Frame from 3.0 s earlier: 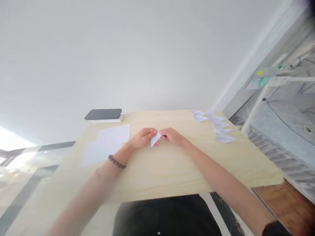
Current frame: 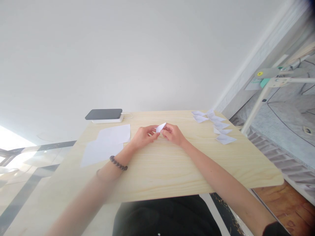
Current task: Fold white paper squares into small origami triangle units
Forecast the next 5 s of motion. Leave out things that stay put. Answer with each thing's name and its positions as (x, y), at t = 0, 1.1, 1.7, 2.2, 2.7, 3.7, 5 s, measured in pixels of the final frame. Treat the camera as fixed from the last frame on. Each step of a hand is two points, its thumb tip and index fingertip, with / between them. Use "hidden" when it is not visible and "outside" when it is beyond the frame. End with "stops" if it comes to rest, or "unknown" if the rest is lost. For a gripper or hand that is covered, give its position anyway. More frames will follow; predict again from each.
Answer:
left hand: (159, 134)/(160, 127) (155, 125)/(160, 134) (157, 128)/(161, 132) (156, 128)/(158, 129) (156, 129)/(158, 127) (157, 129)/(157, 129) (158, 134)/(157, 128)

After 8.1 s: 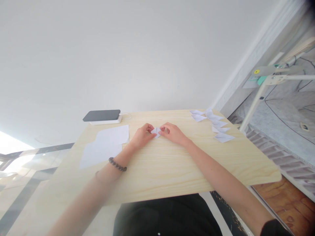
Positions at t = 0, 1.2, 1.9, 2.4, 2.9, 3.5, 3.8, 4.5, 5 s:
left hand: (155, 134)/(154, 130) (157, 135)/(154, 135) (157, 133)/(155, 133) (154, 126)/(155, 129) (156, 132)/(156, 130) (155, 129)/(156, 129) (153, 126)/(154, 127) (157, 133)/(156, 129) (156, 132)/(157, 130)

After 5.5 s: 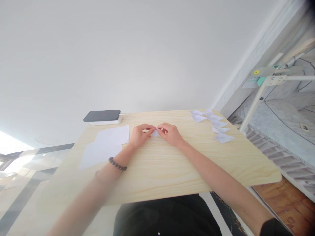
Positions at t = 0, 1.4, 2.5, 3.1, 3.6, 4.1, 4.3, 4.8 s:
small folded white paper: (155, 133) (156, 125) (156, 127) (154, 130) (156, 129) (156, 130) (155, 130) (154, 131)
right hand: (159, 130)/(157, 130) (165, 123)/(162, 122) (160, 130)/(158, 130) (160, 129)/(160, 128) (161, 129)/(161, 129) (160, 131)/(157, 130) stops

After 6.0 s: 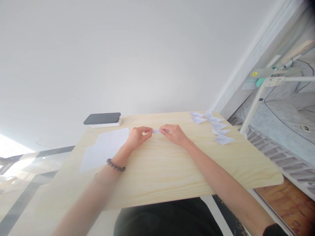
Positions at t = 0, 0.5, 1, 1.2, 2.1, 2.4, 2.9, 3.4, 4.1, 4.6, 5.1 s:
right hand: (162, 130)/(159, 132) (163, 132)/(160, 133) (162, 133)/(160, 134) (160, 134)/(158, 135) (160, 134)/(157, 135) (162, 134)/(155, 134) (162, 135)/(157, 137) (159, 134)/(157, 137) (160, 135)/(157, 131) (160, 136)/(159, 135) (159, 135)/(157, 136)

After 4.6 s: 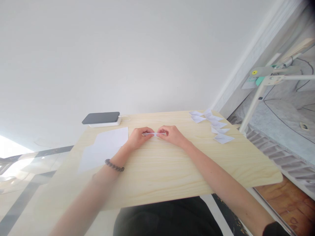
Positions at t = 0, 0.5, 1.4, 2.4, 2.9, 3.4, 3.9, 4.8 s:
right hand: (160, 135)/(159, 135) (158, 134)/(157, 135) (158, 135)/(157, 135) (159, 135)/(158, 135) (158, 135)/(156, 137) (161, 135)/(157, 134) (159, 137)/(156, 137) (165, 132)/(162, 132)

